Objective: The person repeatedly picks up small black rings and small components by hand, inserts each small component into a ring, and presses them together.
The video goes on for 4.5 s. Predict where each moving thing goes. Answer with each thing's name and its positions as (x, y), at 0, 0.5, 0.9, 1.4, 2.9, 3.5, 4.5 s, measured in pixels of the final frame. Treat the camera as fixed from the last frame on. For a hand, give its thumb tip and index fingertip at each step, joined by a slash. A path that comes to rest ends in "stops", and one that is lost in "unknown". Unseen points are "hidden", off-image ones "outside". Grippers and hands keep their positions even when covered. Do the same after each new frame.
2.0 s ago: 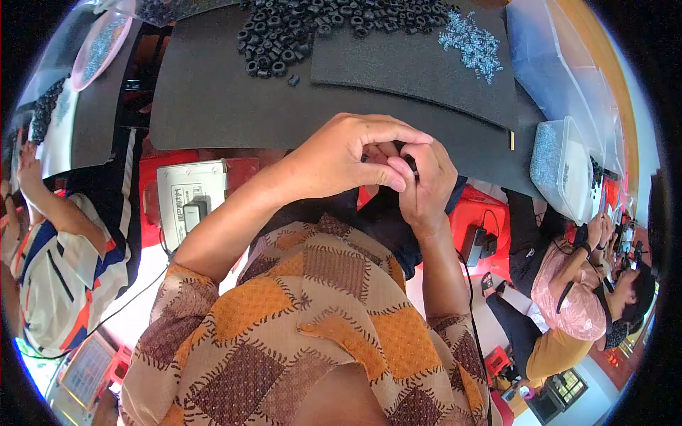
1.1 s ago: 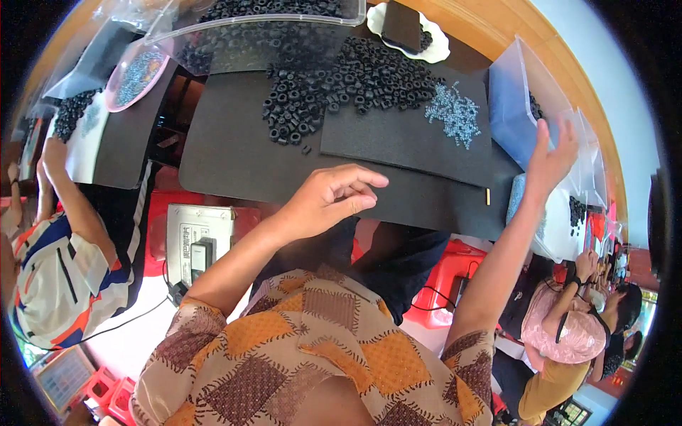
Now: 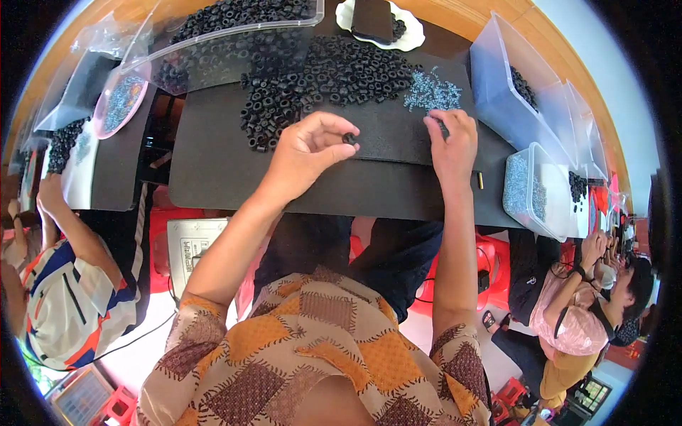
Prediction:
black plastic ring: (350, 140) (351, 147) (352, 145) (354, 145) (350, 153) (332, 139) (343, 156)
small bluish metal spring: hidden hidden hidden (384, 152) (352, 152) (335, 138) hidden
left hand: (350, 151)/(350, 135) (353, 159)/(351, 141) (351, 155)/(352, 136) (350, 156)/(354, 132) (344, 161)/(349, 146) (327, 146)/(331, 129) (337, 164)/(338, 149)
right hand: (430, 120)/(435, 116) (410, 110)/(416, 109) (425, 116)/(428, 112) (386, 158)/(384, 149) (354, 153)/(353, 133) (348, 79)/(347, 77) (358, 163)/(359, 152)

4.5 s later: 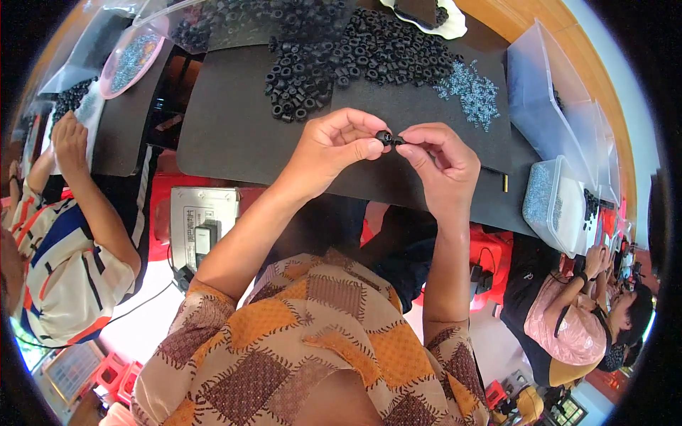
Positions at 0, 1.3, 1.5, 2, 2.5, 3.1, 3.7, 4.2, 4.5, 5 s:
black plastic ring: (384, 138) (387, 171) (387, 173) (378, 179) (379, 185) (374, 179) hidden hidden hidden hidden
left hand: (376, 146)/(378, 130) (384, 167)/(390, 130) (387, 175)/(392, 132) (384, 190)/(396, 137) (384, 196)/(399, 133) (372, 214)/(395, 145) (366, 177)/(384, 133) (367, 175)/(380, 157) (371, 172)/(367, 178) (360, 151)/(371, 149)
right hand: (400, 148)/(404, 137) (387, 187)/(383, 156) (385, 190)/(377, 162) (375, 202)/(371, 158) (363, 216)/(359, 177) (358, 193)/(369, 174) (421, 152)/(417, 130) (541, 98)/(545, 93) (377, 82)/(387, 70) (376, 95)/(384, 82)

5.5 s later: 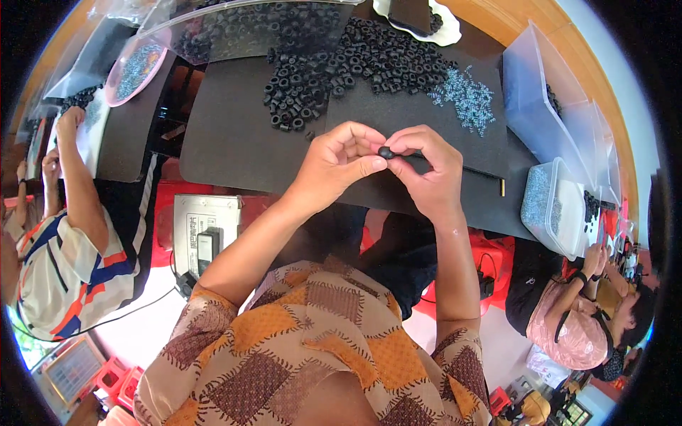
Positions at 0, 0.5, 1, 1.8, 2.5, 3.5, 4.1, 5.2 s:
black plastic ring: (385, 152) (368, 138) (368, 137) (372, 139) (374, 138) (362, 131) (366, 139) (373, 145)
small bluish metal spring: hidden hidden hidden hidden (380, 140) (363, 130) (368, 139) hidden
left hand: (382, 161)/(382, 143) (361, 142)/(370, 132) (356, 140)/(365, 120) (365, 149)/(378, 128) (364, 148)/(370, 125) (349, 141)/(359, 117) (357, 150)/(361, 123) (370, 156)/(369, 132)
right hand: (385, 161)/(391, 144) (485, 114)/(478, 117) (439, 101)/(445, 96) (451, 118)/(451, 114) (386, 146)/(393, 140) (375, 92)/(384, 86) (394, 116)/(390, 104) (387, 155)/(391, 146)

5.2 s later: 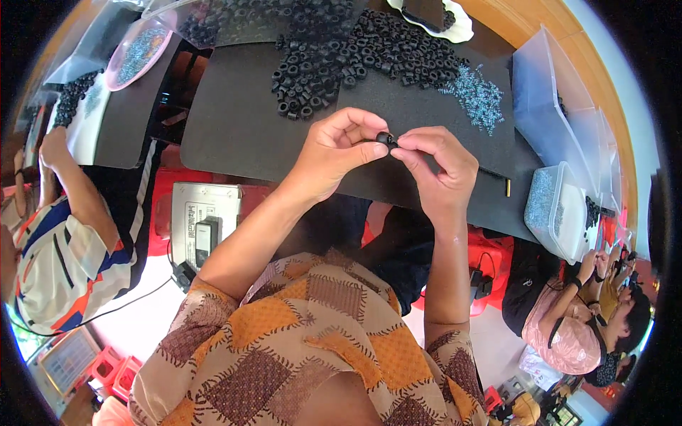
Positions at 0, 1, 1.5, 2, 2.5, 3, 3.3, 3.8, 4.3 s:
black plastic ring: (384, 140) (397, 179) (392, 182) (390, 184) (393, 184) (392, 178) (395, 178) (395, 173) (396, 171)
left hand: (380, 151)/(380, 126) (396, 186)/(405, 127) (391, 190)/(408, 133) (388, 194)/(409, 133) (393, 190)/(409, 136) (397, 186)/(410, 137) (391, 188)/(404, 133) (389, 203)/(409, 151) (389, 198)/(409, 150)
right hand: (398, 151)/(403, 141) (401, 196)/(396, 167) (394, 202)/(390, 175) (378, 217)/(367, 169) (380, 208)/(372, 172) (377, 203)/(373, 168) (379, 197)/(381, 167) (379, 184)/(387, 168) (383, 179)/(388, 163)

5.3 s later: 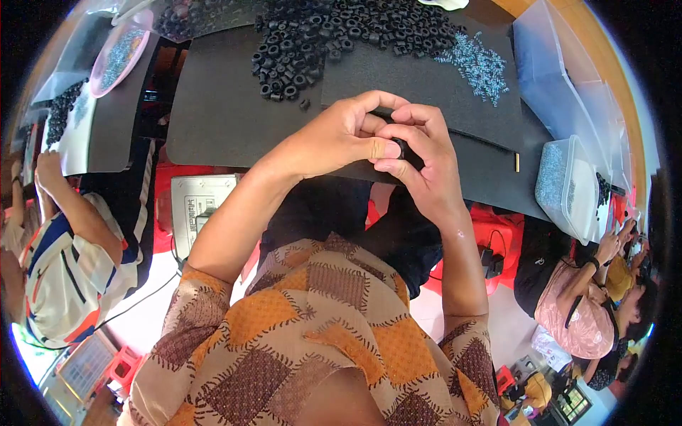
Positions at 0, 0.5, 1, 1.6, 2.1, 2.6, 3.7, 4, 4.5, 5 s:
black plastic ring: (399, 148) (399, 144) (401, 146) (403, 147) (405, 144) (405, 144) (409, 167) (411, 170) (408, 168) (408, 165)
left hand: (401, 151)/(407, 115) (399, 151)/(410, 118) (401, 135)/(413, 116) (405, 186)/(426, 120) (404, 180)/(426, 115) (407, 182)/(419, 116) (402, 175)/(426, 131) (398, 181)/(418, 128) (408, 209)/(427, 134) (406, 192)/(420, 127)
right hand: (373, 167)/(383, 133) (378, 164)/(384, 132) (385, 163)/(390, 135) (389, 159)/(395, 142) (392, 154)/(396, 139) (396, 157)/(398, 145) (389, 189)/(390, 147) (392, 184)/(398, 158) stops

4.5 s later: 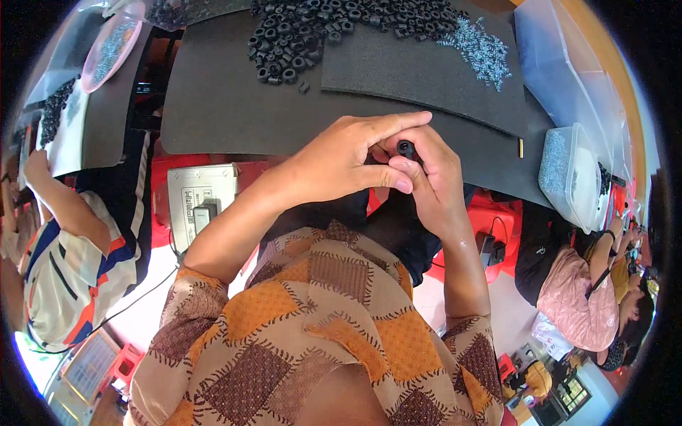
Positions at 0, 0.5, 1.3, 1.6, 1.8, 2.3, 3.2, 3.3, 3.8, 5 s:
black plastic ring: (406, 149) (407, 146) (396, 134) (407, 127) (411, 129) (417, 130) (403, 132) (402, 132) (399, 137) hidden
left hand: (407, 192)/(426, 115) (405, 174)/(418, 108) (396, 143)/(412, 95) (411, 138)/(412, 122) (411, 137)/(413, 124) (409, 130)/(419, 118) (395, 137)/(407, 124) (392, 138)/(406, 124) (390, 140)/(403, 129) (398, 149)/(411, 139)
right hand: (390, 160)/(392, 140) (388, 160)/(392, 138) (395, 155)/(403, 122) (395, 149)/(417, 129) (400, 146)/(421, 135) (413, 146)/(424, 137) (399, 139)/(412, 137) (398, 138)/(410, 132) (396, 142)/(407, 124) (403, 143)/(410, 135)

